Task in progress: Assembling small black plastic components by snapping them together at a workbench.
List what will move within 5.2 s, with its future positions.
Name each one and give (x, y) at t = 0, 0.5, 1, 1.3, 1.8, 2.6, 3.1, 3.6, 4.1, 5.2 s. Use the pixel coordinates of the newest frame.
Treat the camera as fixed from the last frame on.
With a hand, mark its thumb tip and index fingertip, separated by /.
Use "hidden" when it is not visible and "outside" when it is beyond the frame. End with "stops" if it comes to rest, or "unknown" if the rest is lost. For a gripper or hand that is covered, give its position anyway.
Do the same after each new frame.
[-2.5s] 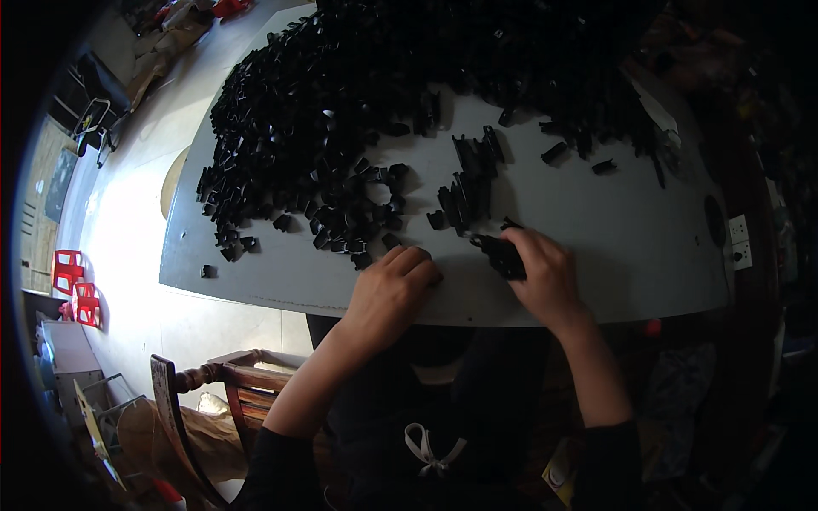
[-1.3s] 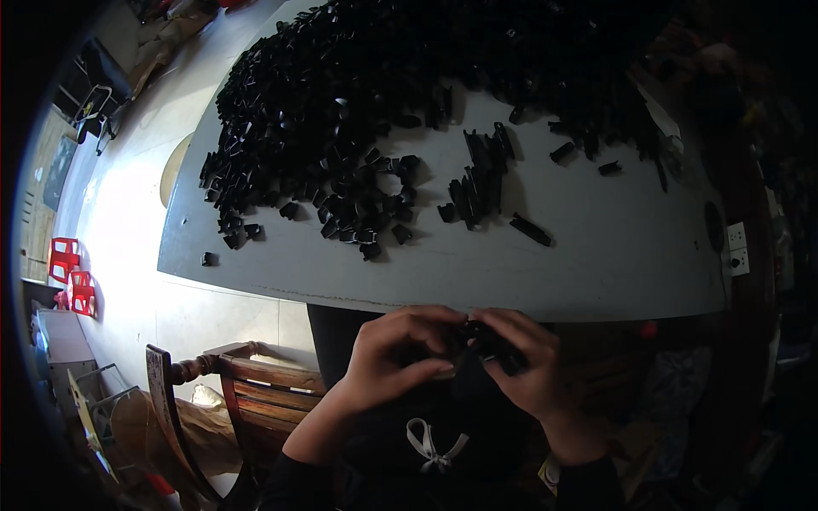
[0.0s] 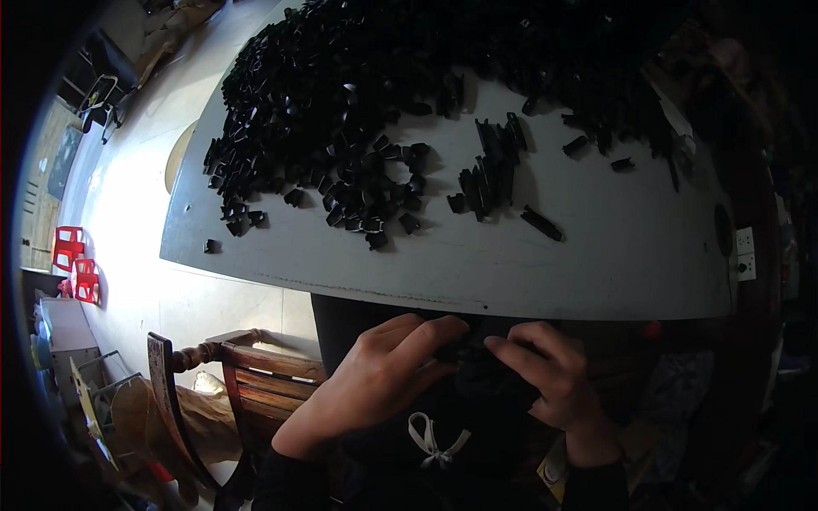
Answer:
long black plastic clip body: (542, 224) (542, 224) (542, 224) (542, 224) (535, 272) (506, 327) (494, 342) (465, 286) hidden hidden
small black plastic cap: (409, 224) (409, 224) (409, 224) (425, 241) (451, 270) (466, 326) hidden hidden hidden hidden
small black plastic cap: (376, 239) (376, 239) (376, 239) (376, 239) (376, 239) (376, 239) (376, 239) (376, 239) hidden (446, 320)
long black plastic clip body: hidden hidden hidden hidden hidden hidden hidden hidden (541, 196) (476, 325)
left hand: (449, 366)/(460, 322) (417, 358)/(489, 342) (441, 339)/(457, 321) (403, 247)/(415, 229) (436, 281)/(441, 271) (451, 341)/(450, 336) (464, 351)/(458, 347) (390, 282)/(385, 271) (392, 262)/(388, 254) (436, 334)/(434, 325)
right hand: (493, 376)/(492, 341) (472, 386)/(464, 366) (443, 390)/(441, 364) (513, 275)/(524, 247) (508, 284)/(522, 255) (493, 346)/(501, 323) (478, 356)/(486, 336) (485, 285)/(474, 276) (525, 201)/(533, 210) (485, 337)/(488, 311)

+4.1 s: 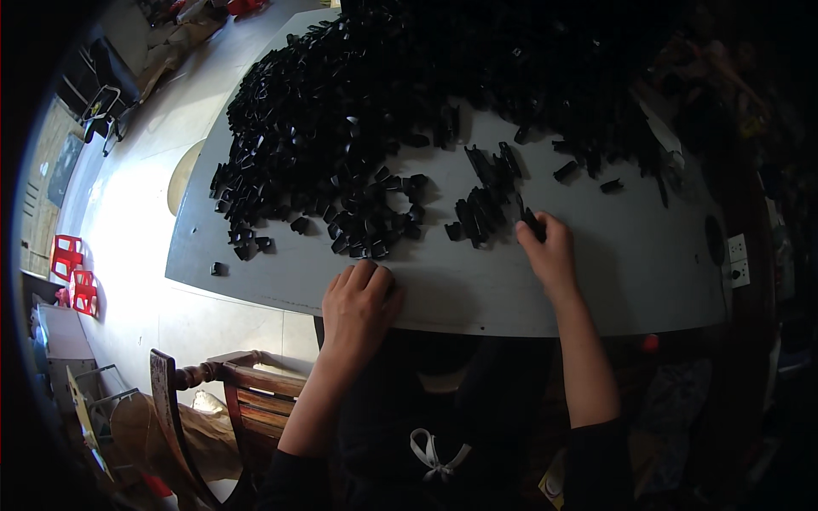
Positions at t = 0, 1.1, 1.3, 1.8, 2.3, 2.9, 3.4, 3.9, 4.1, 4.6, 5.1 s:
long black plastic clip body: (530, 221) (471, 343) (470, 343) hidden hidden (456, 317) hidden hidden hidden hidden hidden
bunch of long black clip bodies: (477, 216) (477, 216) (477, 216) (477, 216) (477, 216) (477, 216) (477, 216) (474, 225) (471, 278) (479, 333) hidden
left hand: (392, 287)/(387, 280) (435, 352)/(432, 344) (441, 358)/(437, 349) (437, 360)/(472, 373) (375, 327)/(442, 369) (446, 336)/(443, 315) (439, 336)/(433, 327) (382, 258)/(385, 249) (383, 255)/(385, 252) (431, 342)/(425, 331) (414, 358)/(464, 378)
right hand: (515, 226)/(523, 234) (480, 354)/(482, 329) (484, 357)/(485, 335) (431, 406)/(440, 395) (421, 411)/(425, 389) (473, 326)/(466, 296) (467, 339)/(460, 318) (509, 218)/(491, 212) (492, 264)/(483, 260) (481, 342)/(473, 315) (444, 388)/(436, 370)

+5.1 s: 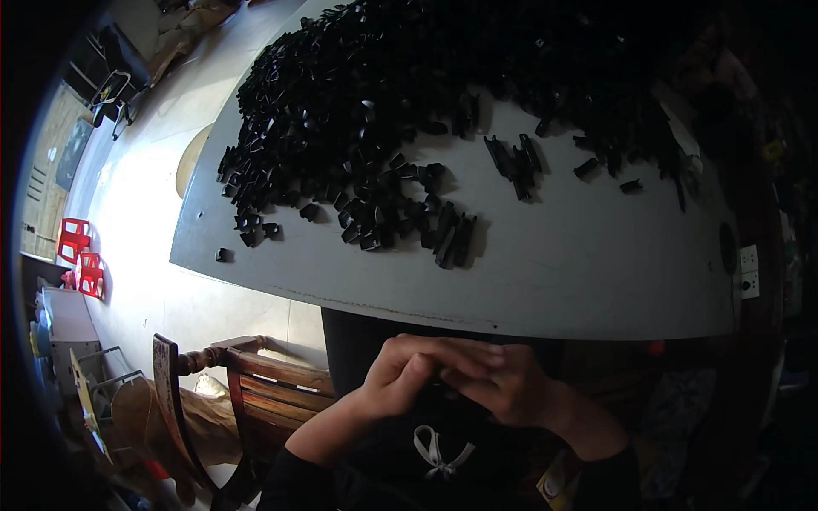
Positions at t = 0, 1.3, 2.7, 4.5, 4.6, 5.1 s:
bunch of long black clip bodies: hidden (453, 329) (488, 282) hidden hidden hidden
left hand: (423, 359)/(473, 379) (424, 342)/(422, 335) (389, 302)/(386, 294) stops
right hand: (451, 387)/(444, 368) (478, 345)/(475, 315) (505, 296)/(501, 270) (503, 376)/(503, 351) (507, 380)/(506, 355) (521, 385)/(516, 366)

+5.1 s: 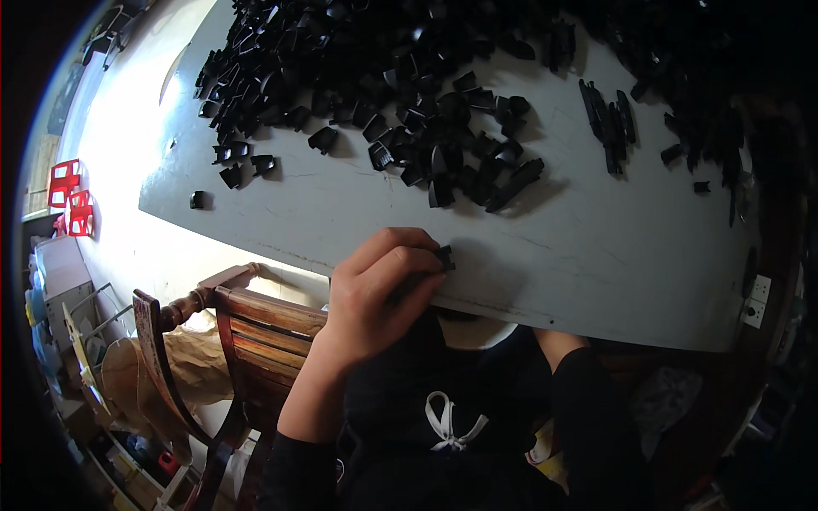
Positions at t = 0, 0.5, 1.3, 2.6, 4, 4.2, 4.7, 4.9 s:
long black plastic clip body: (515, 185) (515, 185) (515, 185) (574, 243) (613, 214) hidden hidden hidden
small black plastic cap: (444, 258) (451, 285) (495, 373) hidden hidden hidden hidden hidden
small black plastic cap: hidden hidden hidden (540, 196) (540, 196) (536, 221) (525, 280) (529, 296)
long black plastic clip body: hidden hidden hidden hidden (621, 140) (607, 149) (569, 299) (569, 318)
left hand: (431, 279)/(429, 267) (437, 304)/(436, 298) (474, 385)/(475, 385) (468, 196)/(467, 191) (522, 230)/(549, 209) (530, 210)/(548, 192) (516, 296)/(531, 266) (518, 310)/(534, 280)
right hand: (534, 354)/(532, 332) (478, 359)/(476, 340) (516, 388)/(530, 365) (563, 245)/(583, 238) (592, 222)/(609, 208) (587, 155)/(612, 157) (575, 311)/(579, 283) (576, 319)/(575, 295)

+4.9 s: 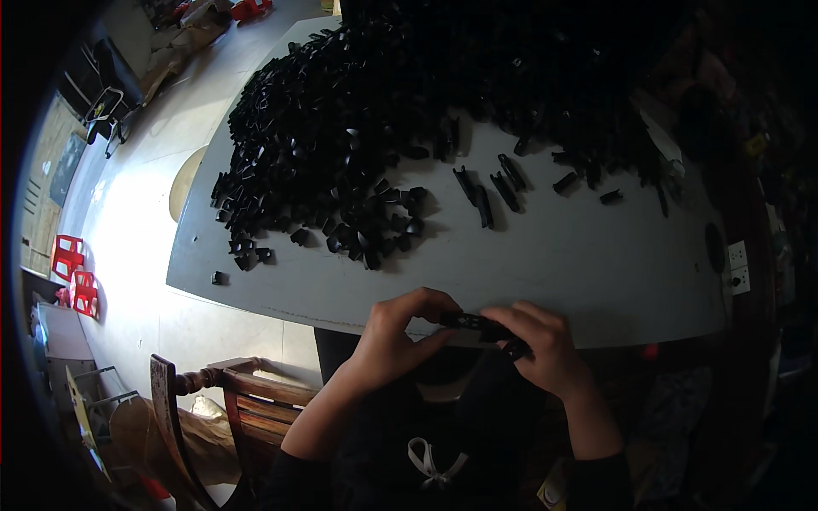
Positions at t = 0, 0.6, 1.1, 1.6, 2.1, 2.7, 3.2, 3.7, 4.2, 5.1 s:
long black plastic clip body: (476, 323) (479, 335) (468, 361) hidden hidden hidden hidden hidden hidden hidden
long black plastic clip body: (484, 208) (484, 208) (484, 208) (484, 208) (493, 214) (475, 306) (447, 336) hidden hidden hidden
long black plastic clip body: (465, 184) (465, 184) (465, 184) (465, 184) (465, 184) (465, 184) (465, 184) (465, 184) (463, 233) (457, 326)
small black plastic cap: hidden hidden hidden hidden (380, 256) (418, 298) (436, 335) hidden hidden hidden
small black plastic cap: hidden hidden hidden hidden hidden (390, 245) (390, 245) (390, 245) (403, 270) (432, 324)
left hand: (447, 334)/(449, 307) (451, 346)/(455, 320) (470, 360)/(479, 341) (423, 330)/(432, 315) (367, 269)/(375, 257) (408, 313)/(412, 304) (424, 345)/(425, 337) (444, 371)/(477, 375) (423, 250)/(407, 244) (428, 342)/(425, 334)
right hand: (503, 334)/(485, 310) (509, 351)/(493, 323) (489, 376)/(471, 357) (461, 360)/(454, 338) (498, 227)/(511, 217) (466, 314)/(474, 294) (480, 348)/(474, 322) (447, 396)/(436, 386) (496, 189)/(470, 177) (474, 350)/(474, 314)

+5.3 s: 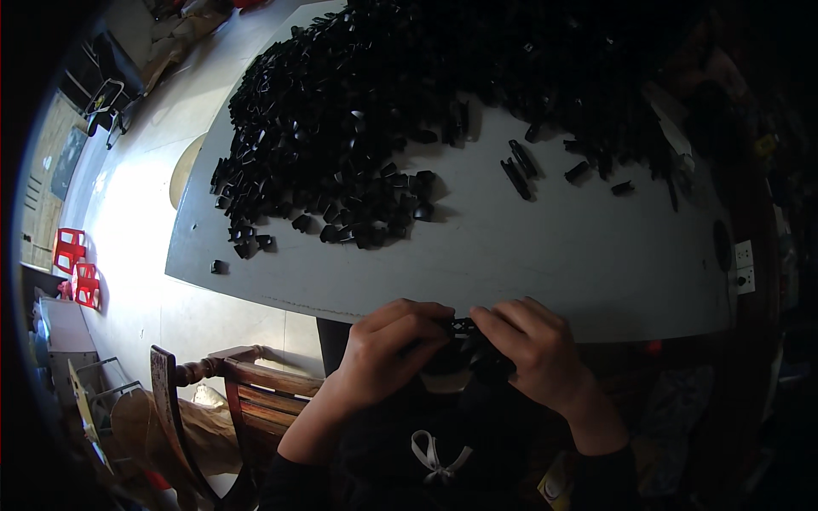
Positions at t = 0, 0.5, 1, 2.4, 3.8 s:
long black plastic clip body: (515, 178) (515, 178) (515, 178) (465, 340) hidden
long black plastic clip body: (523, 158) (523, 158) (523, 158) (523, 158) (495, 269)
small black plastic cap: hidden hidden hidden (367, 235) (427, 285)
left hand: (438, 340)/(436, 335) (431, 358)/(478, 379) (407, 249)/(398, 234) (444, 346)/(440, 344) (422, 307)/(420, 293)
right hand: (486, 345)/(479, 312) (442, 386)/(435, 372) (454, 379)/(455, 342) (475, 332)/(487, 338) (484, 291)/(492, 265)

